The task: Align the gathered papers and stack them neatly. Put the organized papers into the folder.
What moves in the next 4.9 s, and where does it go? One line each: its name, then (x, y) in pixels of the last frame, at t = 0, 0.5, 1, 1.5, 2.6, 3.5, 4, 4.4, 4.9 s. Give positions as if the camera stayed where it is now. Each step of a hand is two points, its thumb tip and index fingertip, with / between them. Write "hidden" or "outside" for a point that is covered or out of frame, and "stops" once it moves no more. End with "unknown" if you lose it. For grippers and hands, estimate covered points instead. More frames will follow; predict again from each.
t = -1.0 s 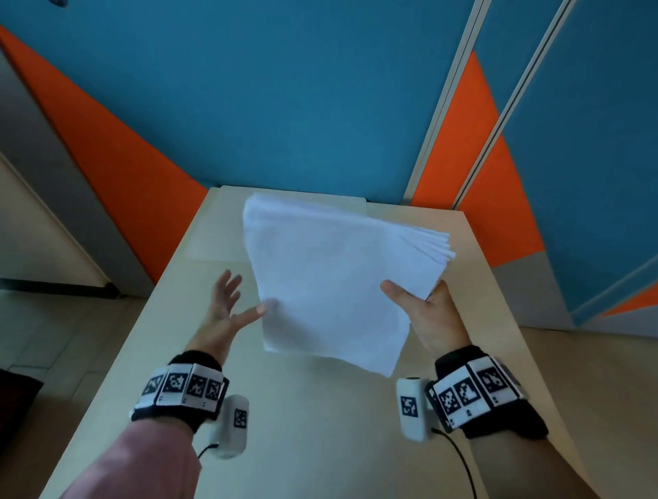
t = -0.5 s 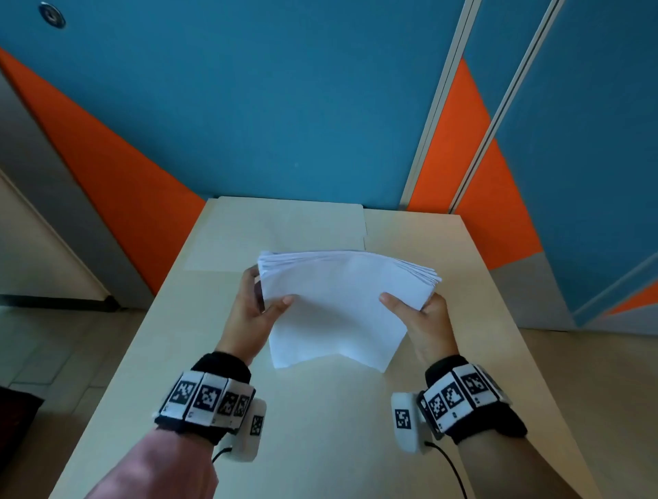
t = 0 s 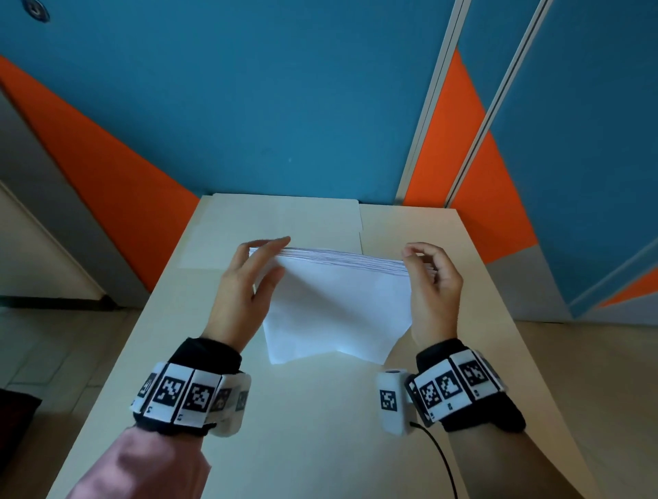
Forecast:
stack of white papers: (337, 303) (336, 292) (321, 291) (307, 281) (330, 271) (350, 300) (361, 327) (349, 346) (348, 352)
cream paper folder: (276, 231) (276, 231) (276, 231) (276, 231) (273, 231) (292, 259) (296, 324) (288, 351) (289, 351)
left hand: (279, 266)/(290, 236) (285, 291)/(293, 280) (279, 286)/(278, 273) (271, 273)/(265, 267) (221, 265)/(169, 264) (210, 305)/(199, 296) (169, 395)/(159, 383) (146, 428)/(141, 409) (147, 428)/(139, 411)
right hand: (405, 251)/(405, 249) (365, 318)/(368, 315) (354, 280)/(356, 275) (339, 294)/(343, 282) (359, 283)/(361, 281) (389, 320)/(384, 311) (397, 347)/(397, 337) (394, 371)/(390, 360) (387, 376)/(387, 365)

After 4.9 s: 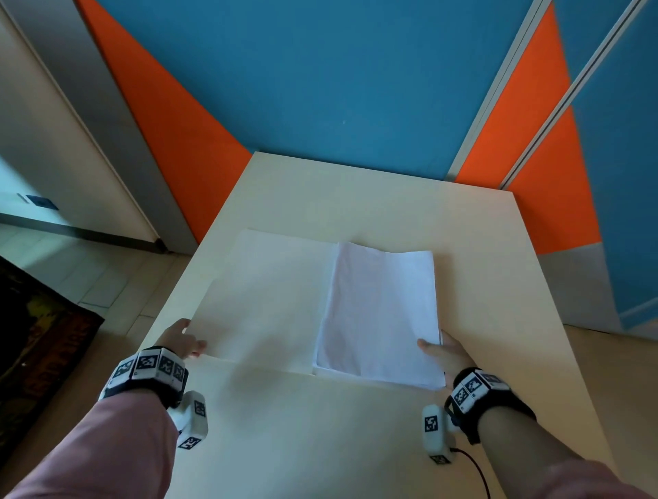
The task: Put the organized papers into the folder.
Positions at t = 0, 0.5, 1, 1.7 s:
cream paper folder: (325, 305) (326, 305) (333, 296) (379, 312)
left hand: (197, 347)/(191, 333) (188, 291)/(198, 292) (334, 294)/(333, 276) (336, 341)/(342, 318)
right hand: (417, 342)/(418, 334) (419, 339)/(427, 323) (436, 334)/(428, 315) (433, 316)/(423, 323)

